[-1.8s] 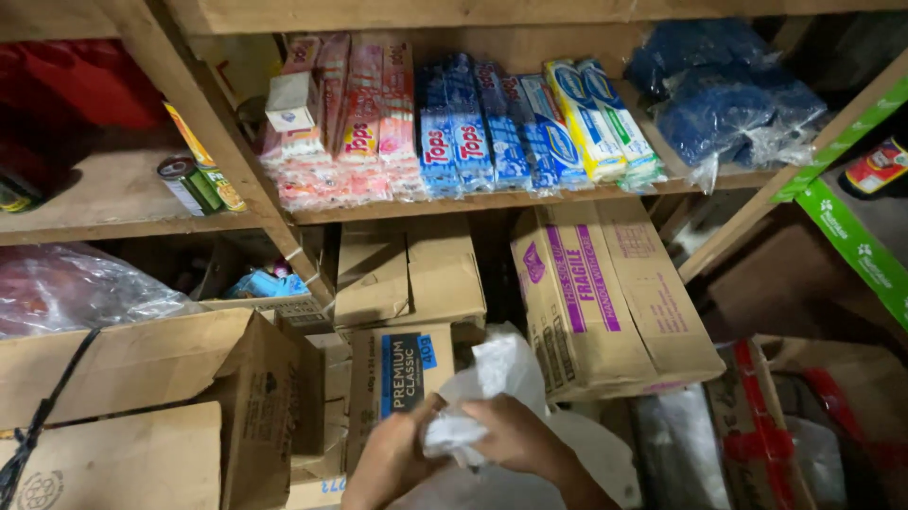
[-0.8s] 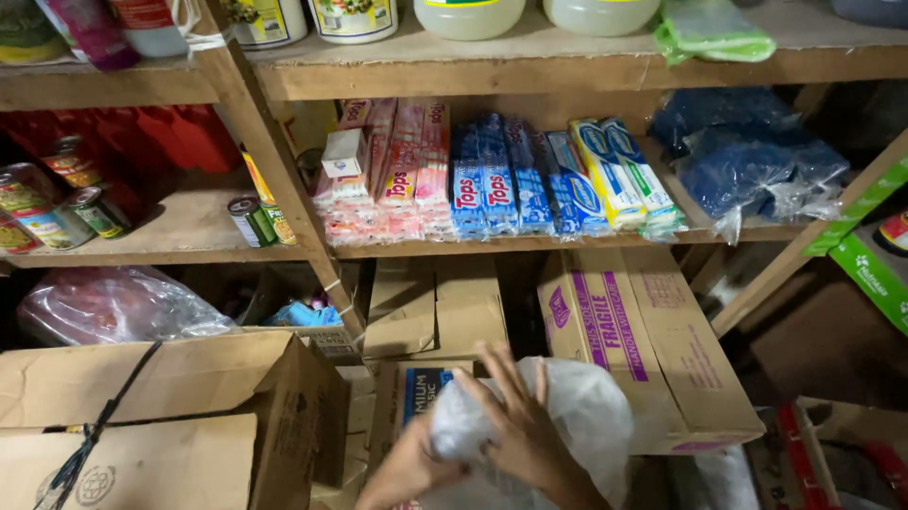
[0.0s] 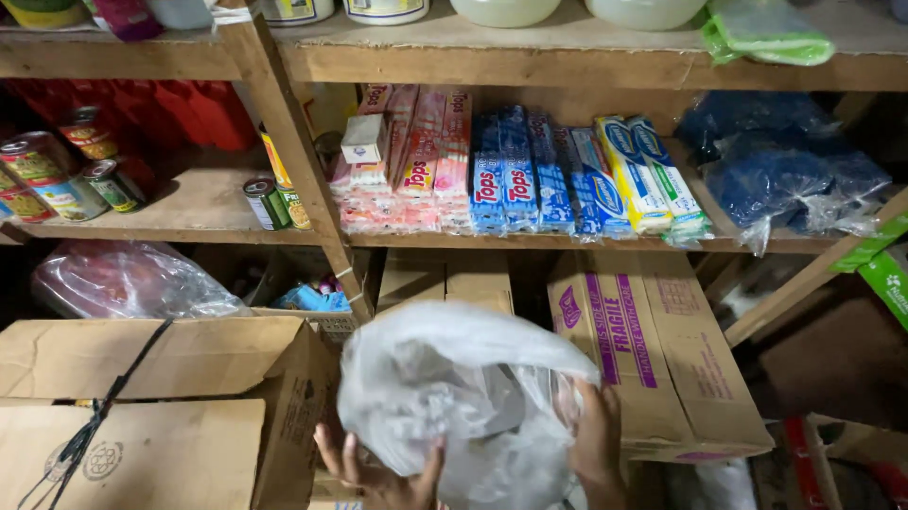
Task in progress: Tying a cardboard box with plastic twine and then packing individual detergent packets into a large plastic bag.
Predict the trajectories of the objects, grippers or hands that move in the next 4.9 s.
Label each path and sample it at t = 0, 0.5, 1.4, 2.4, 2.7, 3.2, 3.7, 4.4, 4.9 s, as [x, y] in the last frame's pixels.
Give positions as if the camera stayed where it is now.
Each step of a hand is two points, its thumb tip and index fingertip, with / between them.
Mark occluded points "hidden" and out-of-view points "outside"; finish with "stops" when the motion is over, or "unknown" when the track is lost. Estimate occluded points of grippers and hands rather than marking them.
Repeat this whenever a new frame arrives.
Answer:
translucent white plastic bag: [461, 404] [462, 381] [461, 454] [459, 422] [472, 436] [437, 430] [448, 432] [459, 430] [457, 427]
long blue Tops detergent bar: [549, 170] [549, 170] [549, 170] hidden hidden hidden [547, 176] [557, 172] [558, 236]
left hand: [436, 436]/[348, 434] [334, 397]/[321, 378] [379, 420]/[320, 379] [413, 373]/[383, 323] [397, 447]/[417, 413] [379, 462]/[360, 394] [397, 464]/[362, 407] [406, 462]/[367, 418] [407, 462]/[367, 418]
right hand: [579, 381]/[568, 373] [609, 387]/[592, 373] [559, 405]/[550, 384] [455, 491]/[469, 478] [448, 421]/[445, 406] [453, 386]/[445, 373] [563, 203]/[563, 192] [565, 205]/[575, 203] [576, 268]/[563, 263]

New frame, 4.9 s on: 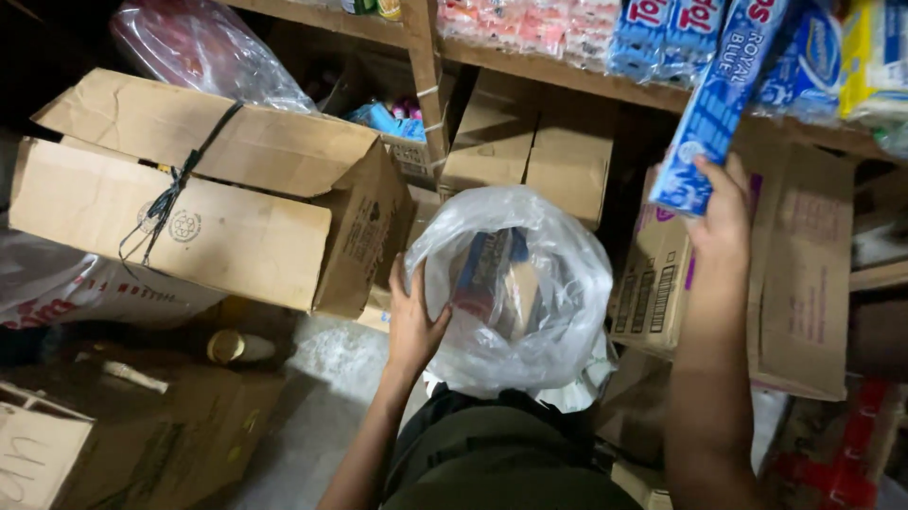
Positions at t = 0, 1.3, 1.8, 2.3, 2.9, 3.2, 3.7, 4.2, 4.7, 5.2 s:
translucent white plastic bag: [508, 290] [517, 272] [509, 281] [514, 282] [498, 285] [495, 285] [490, 287] [485, 289] [490, 287] [494, 282]
long blue Tops detergent bar: [721, 99] [501, 274] [489, 277] [486, 287] [479, 285] stops
long blue Tops detergent bar: [695, 21] hidden hidden hidden hidden hidden [699, 20] [702, 52] [691, 100] [652, 230]
left hand: [450, 308]/[421, 258] [451, 333]/[445, 268] [457, 380]/[467, 370] [477, 333]/[458, 306] [410, 278]/[414, 246] [414, 287]/[404, 249] [423, 308]/[386, 264] [418, 312]/[382, 267] [443, 299]/[432, 259] [488, 263]/[489, 239]
right hand: [711, 153]/[694, 142] [505, 306]/[498, 299] [492, 316]/[501, 298] [483, 342]/[489, 312] [483, 346]/[493, 308] [566, 195]/[568, 185] [678, 34]/[737, 1] [688, 86]/[723, 59] [718, 90]/[693, 92] [702, 325]/[701, 314]

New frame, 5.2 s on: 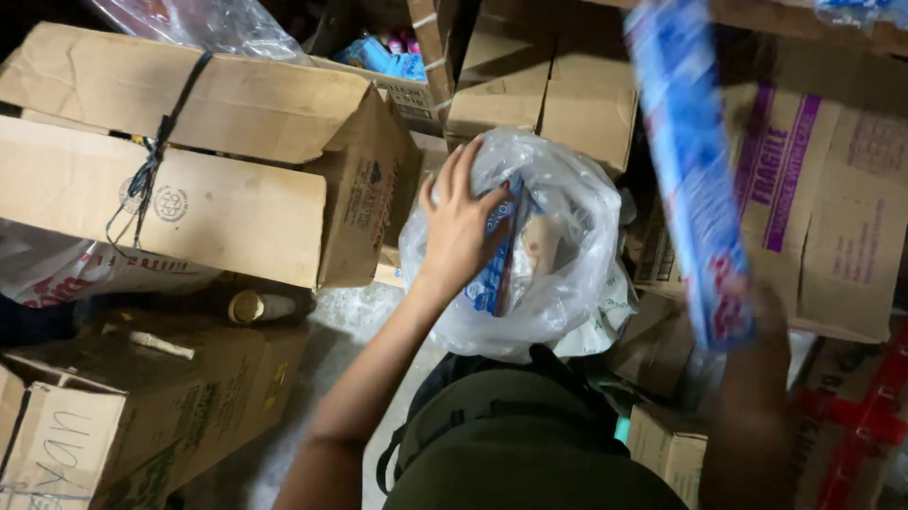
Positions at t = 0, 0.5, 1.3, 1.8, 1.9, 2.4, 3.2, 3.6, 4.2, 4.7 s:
translucent white plastic bag: [514, 244] [531, 230] [525, 228] [524, 236] [521, 241] [519, 246] [508, 267] stops
long blue Tops detergent bar: [691, 170] [573, 310] [535, 238] [526, 239] [525, 244] [515, 250] stops
left hand: [506, 223]/[506, 195] [498, 171]/[526, 126] [531, 283]/[529, 253] [505, 362]/[508, 353] [501, 360]/[507, 353] [502, 348]/[503, 342] [493, 313]/[495, 286] [480, 313]/[482, 290] [479, 311]/[479, 293] [480, 305]/[484, 286]
right hand: [740, 272]/[737, 258] [614, 359]/[599, 346] [542, 275]/[537, 270] [529, 279]/[524, 273] [526, 284]/[523, 275] [512, 291]/[519, 273] outside outside outside outside

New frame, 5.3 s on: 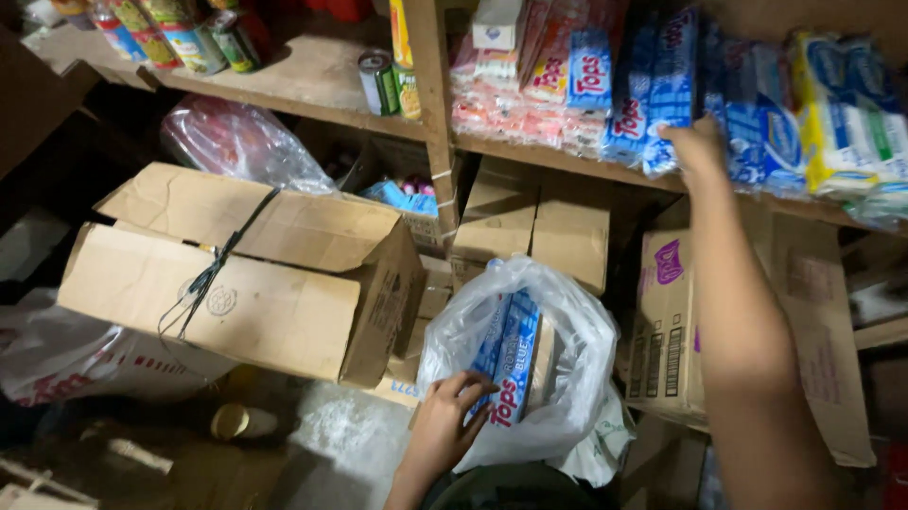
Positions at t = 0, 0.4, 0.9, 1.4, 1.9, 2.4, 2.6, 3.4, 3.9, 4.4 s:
translucent white plastic bag: [519, 361] [524, 356] [525, 352] [536, 354] [543, 360] [516, 339] [516, 337] [533, 357] [519, 360] [515, 362]
long blue Tops detergent bar: [515, 360] [515, 360] [515, 360] [526, 349] [516, 357] [516, 357] [514, 347] [496, 351] stops
long blue Tops detergent bar: [671, 92] [681, 239] [618, 444] [574, 374] [570, 369] [542, 356] [549, 351] [547, 360] [534, 355] [509, 317]
left hand: [490, 410]/[493, 392] [488, 392]/[495, 365] [543, 466]/[531, 431] [539, 443]/[540, 420] [470, 371]/[449, 342] [445, 350]/[420, 311] [503, 384]/[499, 347] [543, 482]/[545, 478] [517, 457]/[519, 452] [489, 389]/[487, 360]
right hand: [656, 129]/[665, 119] [698, 307]/[669, 302] [658, 495]/[645, 475] [573, 418]/[575, 406] [567, 411]/[572, 396] [537, 397]/[538, 383] [557, 392]/[555, 377] [547, 415]/[557, 381] [521, 419]/[549, 386] [618, 209]/[627, 195]

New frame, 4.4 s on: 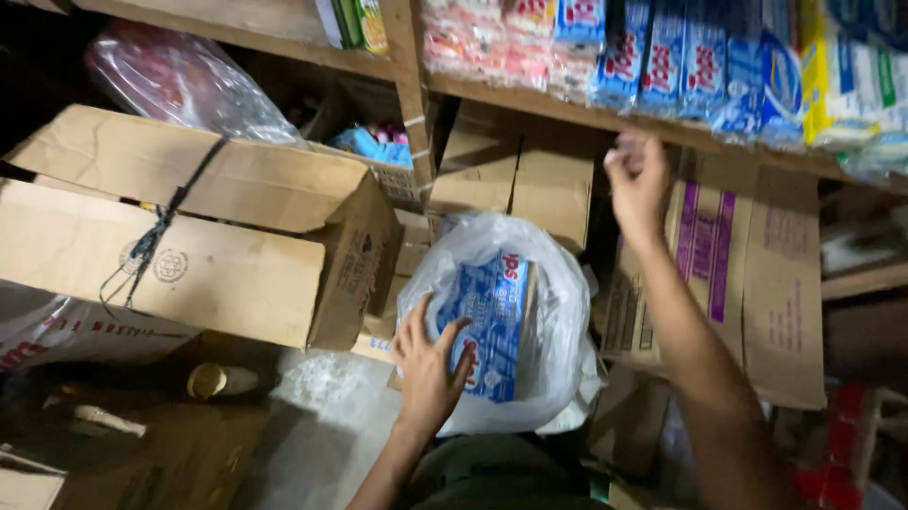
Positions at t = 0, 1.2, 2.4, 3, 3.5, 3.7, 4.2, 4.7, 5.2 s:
long blue Tops detergent bar: [621, 57] [606, 113] [503, 328] [449, 324] stops
long blue Tops detergent bar: [704, 60] [704, 60] [704, 60] [704, 60] [704, 60] [704, 60] [704, 60] [707, 17] [703, 23]
left hand: [471, 351]/[467, 321] [454, 361]/[431, 321] [428, 386]/[413, 328] [438, 390]/[417, 319] [434, 378]/[413, 317] [436, 379]/[411, 315] [431, 378]/[402, 316] [425, 376]/[411, 314] [426, 382]/[411, 319]
right hand: [610, 156]/[621, 140] [598, 153]/[594, 147] [518, 353]/[508, 349] [452, 363]/[450, 342] [450, 355]/[462, 341] [489, 288]/[494, 288] [687, 94]/[732, 75] [660, 88]/[716, 60] [680, 64]/[706, 60]

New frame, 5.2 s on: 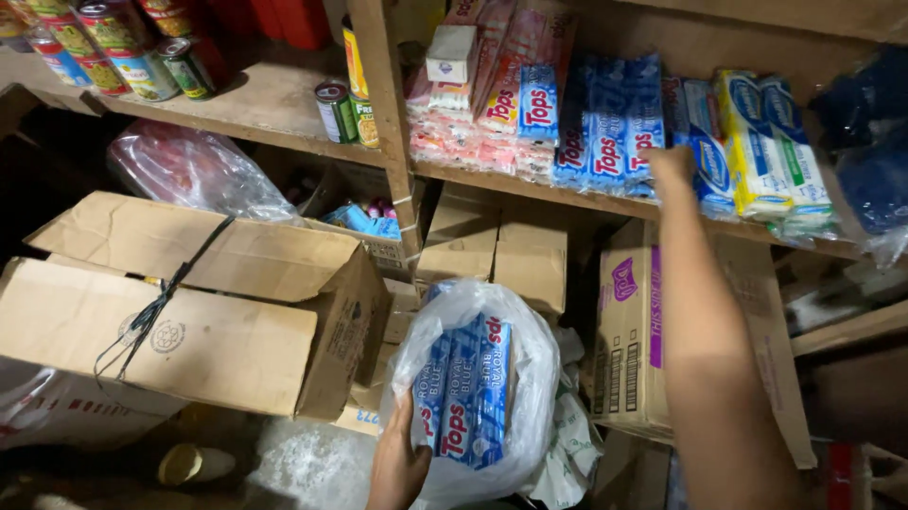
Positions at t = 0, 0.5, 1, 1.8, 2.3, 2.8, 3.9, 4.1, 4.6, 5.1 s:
translucent white plastic bag: [472, 390] [483, 388] [489, 383] [494, 375] [501, 375] [496, 376] [482, 388] [482, 393] [472, 391] [478, 393]
long blue Tops detergent bar: [644, 120] [664, 234] [603, 453] [496, 382] [508, 387] [478, 394] [464, 397] stops
long blue Tops detergent bar: [607, 125] [607, 125] [607, 125] [607, 125] [607, 125] [607, 125] [607, 125] [607, 125] [564, 199] [573, 233]
left hand: [420, 446]/[405, 380] [421, 451]/[411, 384] [429, 456]/[407, 387] stops
right hand: [637, 147]/[659, 144] [697, 304]/[699, 291] outside/[688, 505] [510, 449]/[507, 430] [521, 454]/[519, 434] [472, 468]/[475, 445] [628, 197]/[648, 189] [611, 178]/[658, 158] [594, 183]/[621, 171] [641, 197]/[621, 203]

